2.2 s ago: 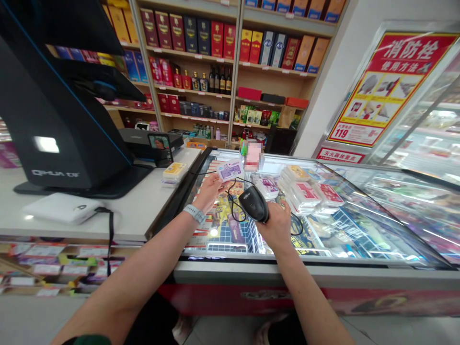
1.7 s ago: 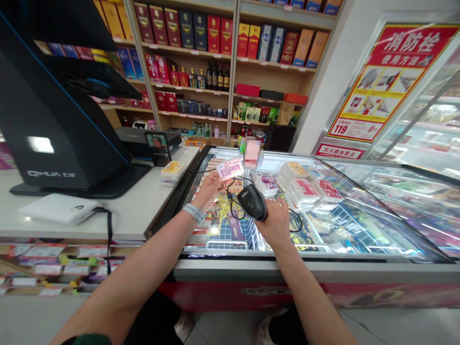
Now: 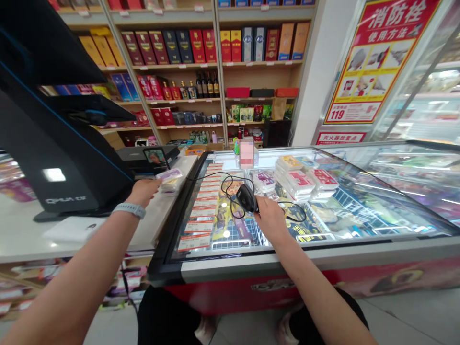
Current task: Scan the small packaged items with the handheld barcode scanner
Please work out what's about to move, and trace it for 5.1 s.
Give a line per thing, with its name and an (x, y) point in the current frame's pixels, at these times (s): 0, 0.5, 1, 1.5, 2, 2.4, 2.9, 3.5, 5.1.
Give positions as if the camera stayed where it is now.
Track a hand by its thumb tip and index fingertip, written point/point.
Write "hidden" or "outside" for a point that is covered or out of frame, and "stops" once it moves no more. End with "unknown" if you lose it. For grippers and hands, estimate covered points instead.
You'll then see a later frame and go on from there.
black handheld barcode scanner: (247, 198) (254, 192) (255, 192) (252, 195) (248, 197) (246, 197) stops
purple-label clear packet: (264, 177) (264, 177) (264, 179) (227, 177) (228, 176) (228, 177) (229, 177) (210, 166) (166, 172)
left hand: (163, 179)/(161, 184) (243, 188)/(243, 176) (259, 182)/(259, 175) (222, 182)/(224, 181) (228, 188)/(227, 182) (230, 189)/(228, 182) (230, 189)/(229, 182) (210, 177)/(208, 176) (215, 186)/(214, 172)

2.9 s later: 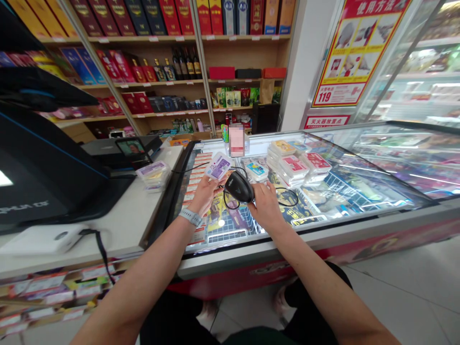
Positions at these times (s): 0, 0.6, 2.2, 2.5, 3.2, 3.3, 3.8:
purple-label clear packet: (219, 167) (197, 155) (144, 165) stops
blue-label clear packet: (256, 168) (256, 168) (256, 168) (256, 168) (227, 170) (223, 170) (218, 169)
left hand: (221, 180)/(219, 172) (198, 168)/(196, 167) (204, 178)/(203, 163) (245, 181)/(246, 168) unknown

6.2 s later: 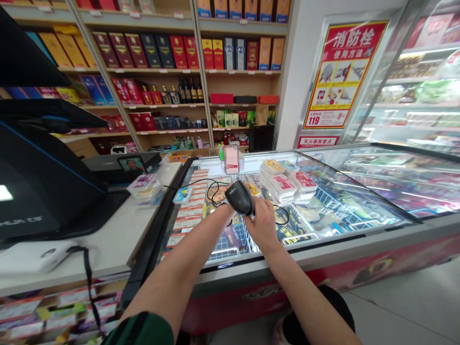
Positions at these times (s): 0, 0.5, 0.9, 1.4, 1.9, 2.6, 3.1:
black handheld barcode scanner: (240, 198) (240, 199) (238, 200) (236, 201) (234, 204) stops
yellow-label clear packet: (251, 188) (237, 187) (226, 187) (211, 186) (209, 187) (211, 188) (184, 182)
right hand: (246, 212)/(247, 202) (248, 212)/(247, 203) (247, 213)/(245, 204) (245, 215)/(241, 206) stops

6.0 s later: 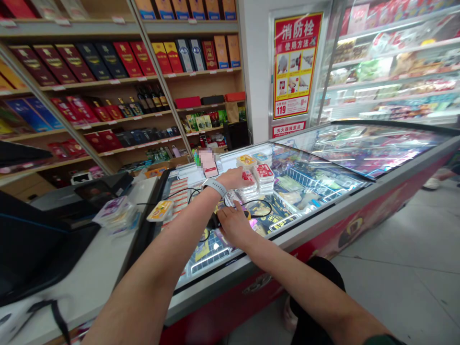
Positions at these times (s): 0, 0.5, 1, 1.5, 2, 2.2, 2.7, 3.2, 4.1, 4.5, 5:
black handheld barcode scanner: (214, 219) (210, 217) (211, 210) (213, 209) (212, 209) (212, 209) (211, 211) (215, 216) (214, 218) (216, 204) (201, 191)
red-label clear packet: (247, 177) (232, 181) (188, 194) (185, 197) (184, 196) (176, 201) (158, 210) stops
purple-label clear packet: hidden (247, 180) (247, 180) (247, 180) (247, 180) (247, 180) (247, 180) (227, 184) (204, 171) (160, 200) (146, 195)
left hand: (254, 185)/(243, 172) (232, 178)/(223, 174) (186, 197)/(180, 200) (185, 204)/(179, 204) (182, 202)/(176, 204) unknown
right hand: (221, 222)/(220, 219) (220, 224)/(220, 218) (223, 220)/(219, 211) (225, 218)/(220, 211) (224, 218)/(221, 211) (224, 218)/(220, 211) (224, 219)/(220, 212) (223, 221)/(221, 213) (229, 223)/(215, 211) (223, 210)/(220, 200) (202, 198)/(207, 196)

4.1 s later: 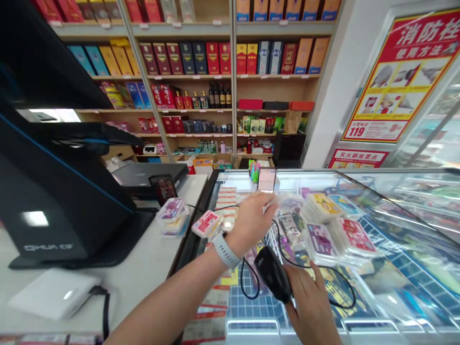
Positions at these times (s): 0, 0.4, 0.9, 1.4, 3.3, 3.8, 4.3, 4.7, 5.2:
black handheld barcode scanner: (273, 274) (279, 256) (280, 249) (287, 257) (294, 266) (284, 254) (292, 251) (326, 241) (327, 248)
purple-label clear packet: (272, 203) (215, 218) (209, 215) (227, 237) (207, 222) (209, 216) (211, 209) stops
left hand: (276, 205)/(279, 202) (210, 220)/(210, 224) (198, 220)/(198, 228) (228, 250)/(222, 257) (201, 220)/(201, 224) unknown
right hand: (292, 293)/(279, 268) (291, 274)/(286, 254) (286, 268)/(286, 260) (314, 281)/(302, 264) (318, 293)/(310, 280) (305, 278)/(298, 268) (316, 274)/(309, 263) (342, 266)/(339, 257) (349, 274)/(344, 261)

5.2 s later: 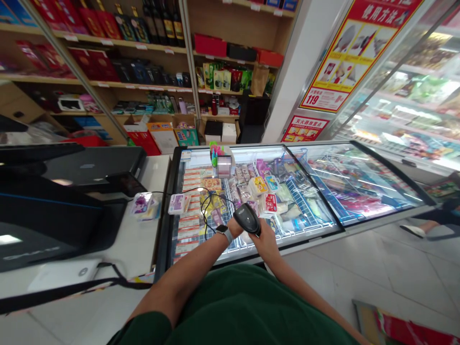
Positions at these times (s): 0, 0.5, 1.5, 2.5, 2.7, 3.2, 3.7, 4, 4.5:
black handheld barcode scanner: (247, 219) (251, 219) (251, 217) (227, 214) (227, 215) (226, 216) (228, 218) (228, 219) (238, 215)
purple-label clear packet: hidden hidden hidden (212, 198) (213, 198) (212, 199) (175, 198) (180, 201) (177, 202)
right hand: (253, 230)/(253, 225) (255, 231)/(256, 226) (254, 230)/(255, 222) (235, 225)/(233, 218) (234, 226)/(232, 218) (234, 227)/(232, 220) (235, 228)/(234, 220) (237, 229)/(235, 221) (247, 227)/(243, 215)

